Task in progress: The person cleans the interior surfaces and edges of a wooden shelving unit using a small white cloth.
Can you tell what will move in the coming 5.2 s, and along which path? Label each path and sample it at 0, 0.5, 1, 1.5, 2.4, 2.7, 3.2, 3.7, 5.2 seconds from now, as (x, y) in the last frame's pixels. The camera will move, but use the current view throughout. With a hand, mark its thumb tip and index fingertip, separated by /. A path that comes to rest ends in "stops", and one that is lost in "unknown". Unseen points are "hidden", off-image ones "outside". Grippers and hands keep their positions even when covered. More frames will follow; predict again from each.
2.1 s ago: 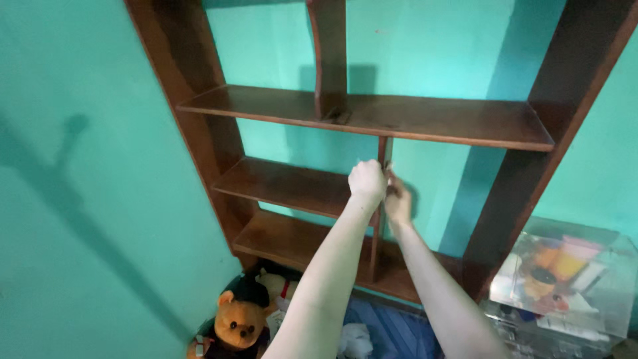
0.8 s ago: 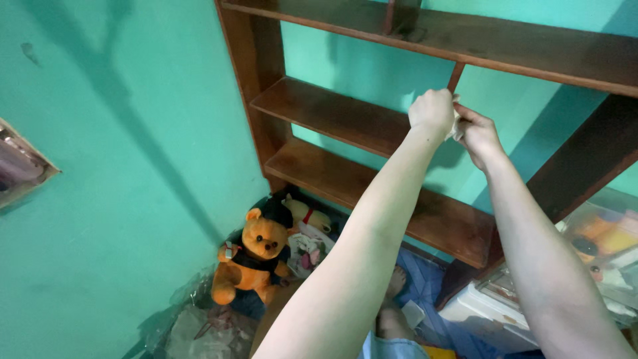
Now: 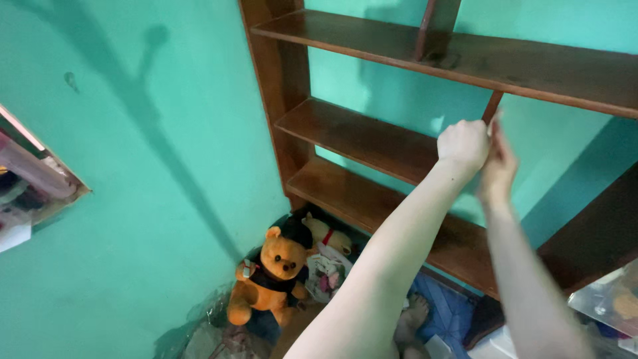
small white cloth: (495, 121) (461, 202) (497, 123) (508, 107) (490, 135) (455, 231) (502, 112) hidden (488, 240)
left hand: (482, 132)/(478, 135) (487, 135)/(478, 135) (489, 136)/(481, 136) (494, 141)/(485, 141) (477, 152)/(469, 149) (463, 178)/(457, 175) (476, 182)/(471, 184) (471, 215)/(480, 194) (450, 283)/(465, 265)
right hand: (483, 143)/(491, 125) (463, 194)/(463, 182) (491, 133)/(498, 118) (512, 113)/(514, 100) (485, 155)/(496, 134) (442, 238)/(450, 228) (505, 125)/(513, 100) (472, 204)/(474, 190) (465, 253)/(466, 237)

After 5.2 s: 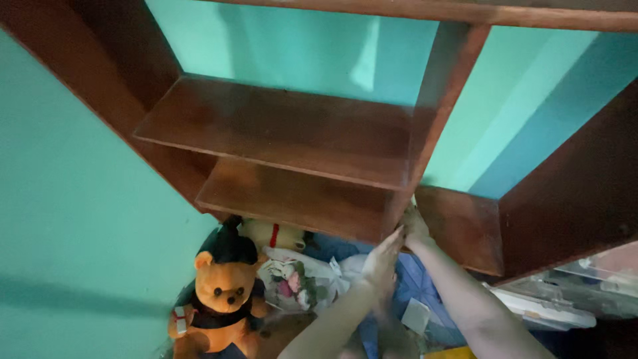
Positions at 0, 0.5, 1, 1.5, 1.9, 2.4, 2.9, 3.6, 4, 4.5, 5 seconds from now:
small white cloth: (413, 202) (461, 206) (427, 195) (457, 198) (477, 217) (425, 238) (468, 252) (462, 214) (400, 214) (477, 194) (484, 224)
left hand: (387, 270)/(397, 244) (392, 261)/(398, 237) (395, 258)/(395, 237) (394, 258)/(392, 236) (396, 261)/(392, 237) (391, 273)/(386, 250) (374, 237)/(366, 241) (384, 228)/(374, 233) (385, 229)/(376, 234) (383, 225)/(374, 231) (381, 222)/(373, 229)
right hand: (393, 222)/(391, 204) (453, 225)/(455, 197) (414, 212)/(415, 188) (452, 216)/(448, 195) (467, 235)/(473, 218) (421, 258)/(419, 235) (448, 276)/(462, 250) (448, 234)/(458, 209) (388, 233)/(391, 216) (474, 211)/(478, 200) (472, 248)/(474, 249)

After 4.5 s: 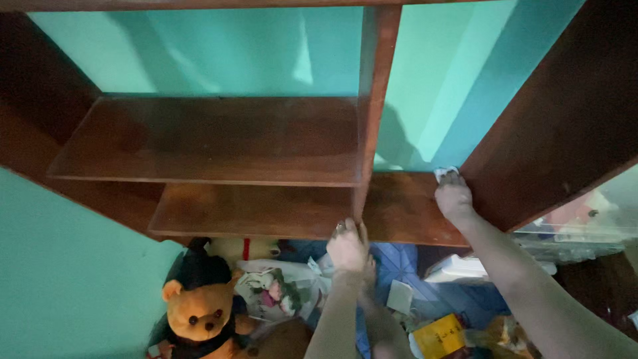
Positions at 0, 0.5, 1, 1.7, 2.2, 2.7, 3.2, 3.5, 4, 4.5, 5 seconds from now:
small white cloth: (446, 175) (456, 203) (453, 194) (451, 189) (464, 200) (461, 200) (496, 202) hidden hidden hidden hidden
left hand: (360, 221)/(353, 228) (358, 219)/(352, 226) (359, 220)/(352, 227) (356, 217)/(350, 223) (373, 224)/(365, 232) (430, 221)/(438, 209) (454, 254)/(462, 254) (422, 268)/(435, 266) (456, 261)/(449, 239) (426, 269)/(424, 239) (426, 273)/(425, 242)
right hand: (445, 191)/(447, 180) (447, 228)/(449, 228) (453, 217)/(457, 205) (451, 215)/(455, 208) (475, 211)/(455, 189) (488, 206)/(469, 185) (497, 227)/(495, 215) (491, 227)/(490, 219) (476, 220)/(472, 210) (466, 193)/(469, 185) (461, 225)/(463, 221)

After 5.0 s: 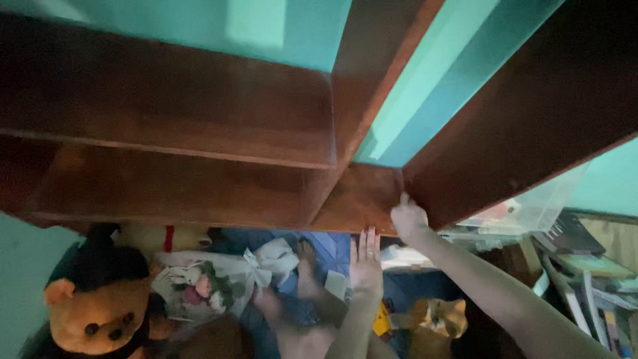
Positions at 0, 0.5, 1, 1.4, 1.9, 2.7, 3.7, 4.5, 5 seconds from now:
small white cloth: hidden hidden hidden hidden (454, 172) (437, 183) hidden hidden hidden
left hand: (373, 263)/(374, 233) (374, 266)/(374, 238) (366, 266)/(373, 237) (366, 244)/(362, 223) (382, 248)/(361, 229) (382, 250)/(368, 237) (385, 249)/(366, 233) (381, 251)/(361, 235) (374, 251)/(362, 233)
right hand: (403, 218)/(405, 214) (411, 171)/(414, 168) (410, 237)/(416, 219) (441, 173)/(442, 170) (461, 178)/(463, 169) (456, 205)/(449, 196) (423, 194)/(427, 184) (460, 122)/(465, 102) (396, 211)/(398, 206)

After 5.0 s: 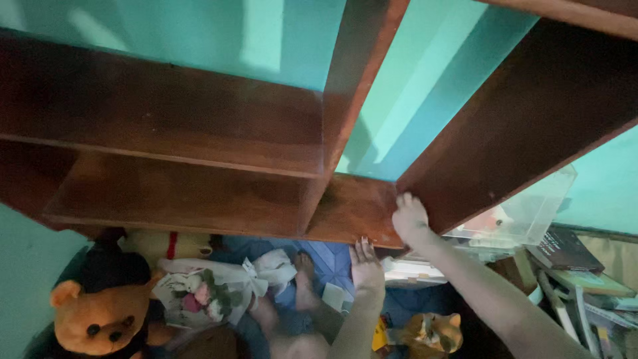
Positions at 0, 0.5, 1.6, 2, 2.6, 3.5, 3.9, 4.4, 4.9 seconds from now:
small white cloth: hidden (444, 202) (386, 237) (291, 245) (319, 195) (324, 184) (288, 225) (258, 221) (297, 184)
left hand: (380, 261)/(367, 243) (375, 258)/(368, 238) (372, 297)/(367, 255) (298, 293)/(280, 260) (297, 293)/(286, 251) (299, 291)/(285, 252) (296, 291)/(268, 254) (280, 274)/(243, 246) (275, 273)/(241, 243)
right hand: (401, 221)/(403, 216) (457, 229)/(457, 222) (383, 248)/(384, 237) (299, 258)/(293, 249) (309, 221)/(320, 194) (309, 208)/(321, 187) (305, 244)/(290, 224) (276, 239)/(259, 220) (300, 203)/(296, 180)

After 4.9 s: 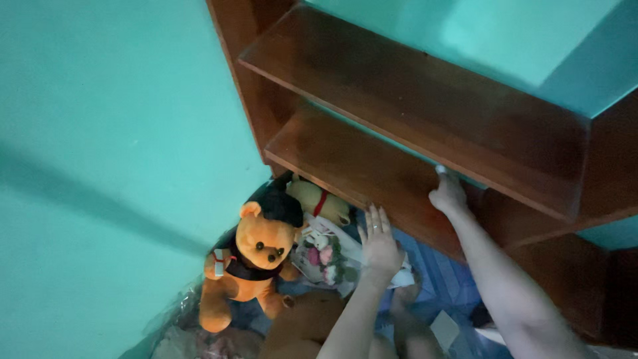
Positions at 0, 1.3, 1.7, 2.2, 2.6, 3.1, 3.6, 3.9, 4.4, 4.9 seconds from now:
small white cloth: (441, 171) hidden (343, 176) (397, 192) (339, 164) (359, 168) (357, 178) (422, 172) (365, 174) (437, 145)
left hand: (399, 247)/(377, 207) (400, 230)/(400, 196) (356, 207)/(334, 180) (394, 220)/(382, 190) (342, 197)/(343, 201) (354, 190)/(352, 200) (353, 191)/(350, 196) (353, 190)/(347, 195) (353, 185)/(345, 191) (360, 183)/(351, 190)
right hand: (436, 190)/(440, 166) (404, 230)/(401, 203) (352, 199)/(340, 179) (396, 214)/(393, 188) (352, 190)/(340, 165) (373, 188)/(361, 171) (361, 190)/(354, 178) (415, 188)/(412, 162) (377, 197)/(365, 176) (429, 160)/(429, 139)

